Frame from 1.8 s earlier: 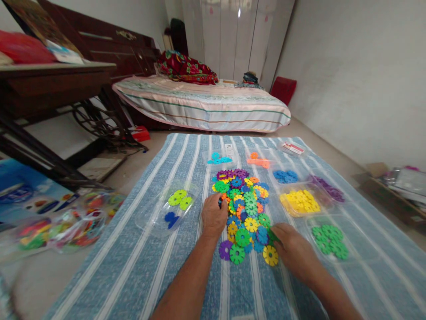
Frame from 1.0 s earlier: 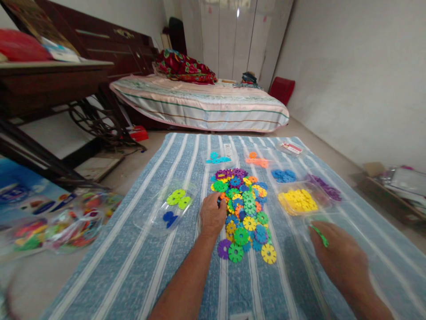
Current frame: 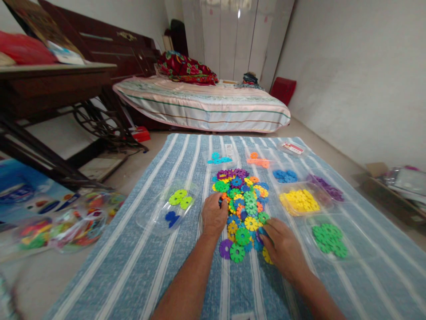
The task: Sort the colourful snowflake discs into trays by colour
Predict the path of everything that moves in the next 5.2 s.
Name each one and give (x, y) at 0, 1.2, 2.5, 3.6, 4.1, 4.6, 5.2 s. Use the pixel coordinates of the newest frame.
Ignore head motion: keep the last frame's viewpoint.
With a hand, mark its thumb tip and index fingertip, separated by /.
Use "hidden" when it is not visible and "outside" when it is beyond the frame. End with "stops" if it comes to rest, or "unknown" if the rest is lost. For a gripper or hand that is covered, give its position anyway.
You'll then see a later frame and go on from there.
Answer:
light blue snowflake disc: (261, 234) (265, 236) (265, 235) (253, 214) (228, 186) (220, 156) hidden
left hand: (222, 201)/(224, 196) (223, 200)/(224, 195) (223, 200)/(224, 196) (254, 221)/(255, 222) (230, 187)/(229, 189) (219, 149)/(217, 151) (240, 206)/(240, 211)
right hand: (264, 236)/(261, 229) (264, 246)/(262, 231) (269, 239)/(263, 233) (258, 212)/(254, 222) (268, 205)/(262, 209) stops

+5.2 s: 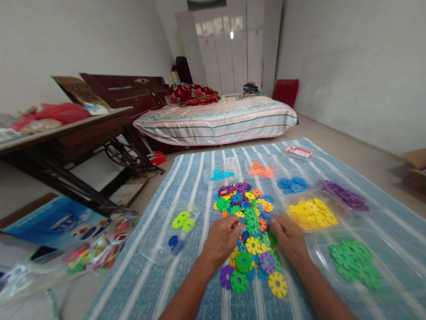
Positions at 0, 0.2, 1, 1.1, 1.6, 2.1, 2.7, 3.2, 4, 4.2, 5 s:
green snowflake disc: (244, 261) (244, 261) (240, 256) (238, 254) (256, 249) hidden hidden hidden hidden hidden hidden
lime green snowflake disc: hidden hidden (244, 263) (244, 263) hidden hidden (243, 261) (197, 228) (190, 223) stops
left hand: (240, 227)/(241, 232) (242, 238)/(240, 245) (242, 256)/(237, 268) (241, 253)/(237, 265) (261, 254)/(261, 265) (305, 265)/(307, 270) (243, 265)/(241, 257) (195, 226)/(197, 228) (183, 212)/(184, 214) (197, 221)/(199, 224) (258, 256)/(255, 248)

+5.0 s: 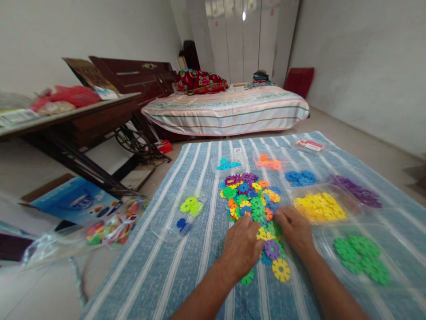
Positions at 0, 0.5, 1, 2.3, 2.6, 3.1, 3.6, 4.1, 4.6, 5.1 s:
yellow snowflake disc: (281, 270) (281, 270) (281, 270) (287, 270) (285, 272) (292, 240) hidden hidden hidden hidden
yellow snowflake disc: hidden hidden hidden (239, 233) (239, 233) (239, 233) (239, 234) (239, 235) (239, 246) (280, 218)
left hand: (262, 242)/(259, 234) (262, 243)/(259, 240) (253, 222)/(254, 231) (282, 270)/(284, 269) (279, 272)/(285, 269) (293, 236)/(292, 238) (249, 221)/(249, 225) (236, 240)/(236, 239) (241, 248)/(237, 247) (278, 217)/(277, 214)

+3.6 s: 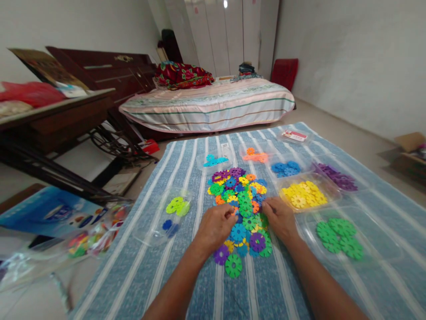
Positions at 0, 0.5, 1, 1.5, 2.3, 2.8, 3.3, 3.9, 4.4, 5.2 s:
yellow snowflake disc: (225, 232) (225, 233) (225, 244) (263, 211) hidden hidden hidden hidden hidden hidden
purple snowflake disc: (221, 254) (221, 254) (221, 254) (221, 254) (222, 255) (221, 260) (269, 211) hidden hidden hidden
left hand: (234, 218)/(235, 221) (223, 238)/(223, 236) (227, 246)/(224, 244) (262, 211)/(262, 207) (223, 253)/(225, 251) (221, 259)/(215, 260) (271, 208)/(269, 208) (267, 198)/(269, 202) (255, 246)/(254, 242) unknown

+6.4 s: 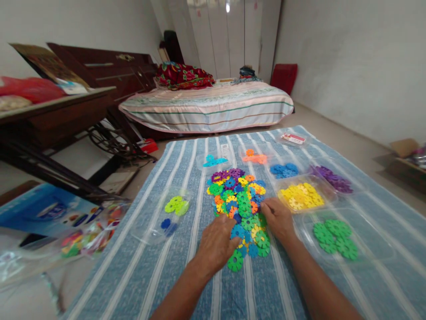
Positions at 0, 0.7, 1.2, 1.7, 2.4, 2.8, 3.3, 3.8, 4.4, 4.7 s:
light blue snowflake disc: (238, 234) (244, 225) (268, 176) hidden hidden hidden hidden hidden hidden hidden
pile of mixed-colour snowflake discs: (240, 210) (240, 210) (240, 210) (240, 210) (240, 210) (226, 219) (224, 223) (230, 226) (234, 220) (234, 220)
left hand: (237, 239)/(238, 228) (245, 220)/(241, 221) (264, 176)/(263, 174) unknown
right hand: (263, 204)/(261, 210) (262, 204)/(260, 209) (261, 203)/(259, 209) (261, 204)/(258, 209) (259, 208)/(258, 209) (245, 219)/(246, 208) (243, 240)/(243, 223) (253, 253)/(251, 241) (238, 251)/(238, 235) (247, 250)/(241, 241)

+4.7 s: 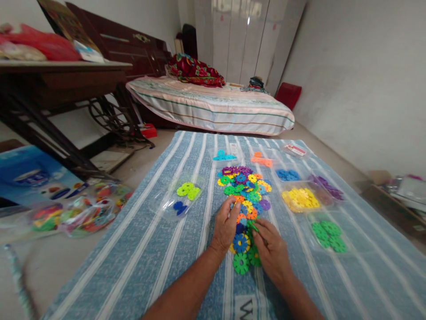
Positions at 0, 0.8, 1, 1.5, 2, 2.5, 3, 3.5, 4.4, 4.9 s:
green snowflake disc: (253, 227) (254, 227) (252, 226) (281, 225) hidden hidden hidden hidden hidden hidden
blue snowflake disc: hidden hidden hidden (256, 226) (256, 226) (258, 224) (282, 175) hidden hidden hidden
dark blue snowflake disc: (240, 228) (240, 228) (240, 228) (240, 228) (240, 228) (240, 228) (240, 228) (240, 228) (237, 228) (243, 220)
left hand: (237, 205)/(238, 200) (239, 206)/(239, 200) (238, 205)/(239, 199) (238, 205)/(239, 199) (238, 205)/(239, 200) (236, 203)/(238, 199) (236, 203)/(238, 200) (236, 204)/(240, 201) (237, 208)/(239, 202) (248, 221)/(253, 218)
right hand: (258, 233)/(251, 226) (255, 235)/(254, 225) (255, 232)/(249, 226) (285, 230)/(279, 222) (265, 236)/(263, 226) (264, 233)/(257, 229) (283, 179)/(281, 177) (253, 228)/(249, 224) (245, 227)/(241, 224) (254, 216)/(251, 218)

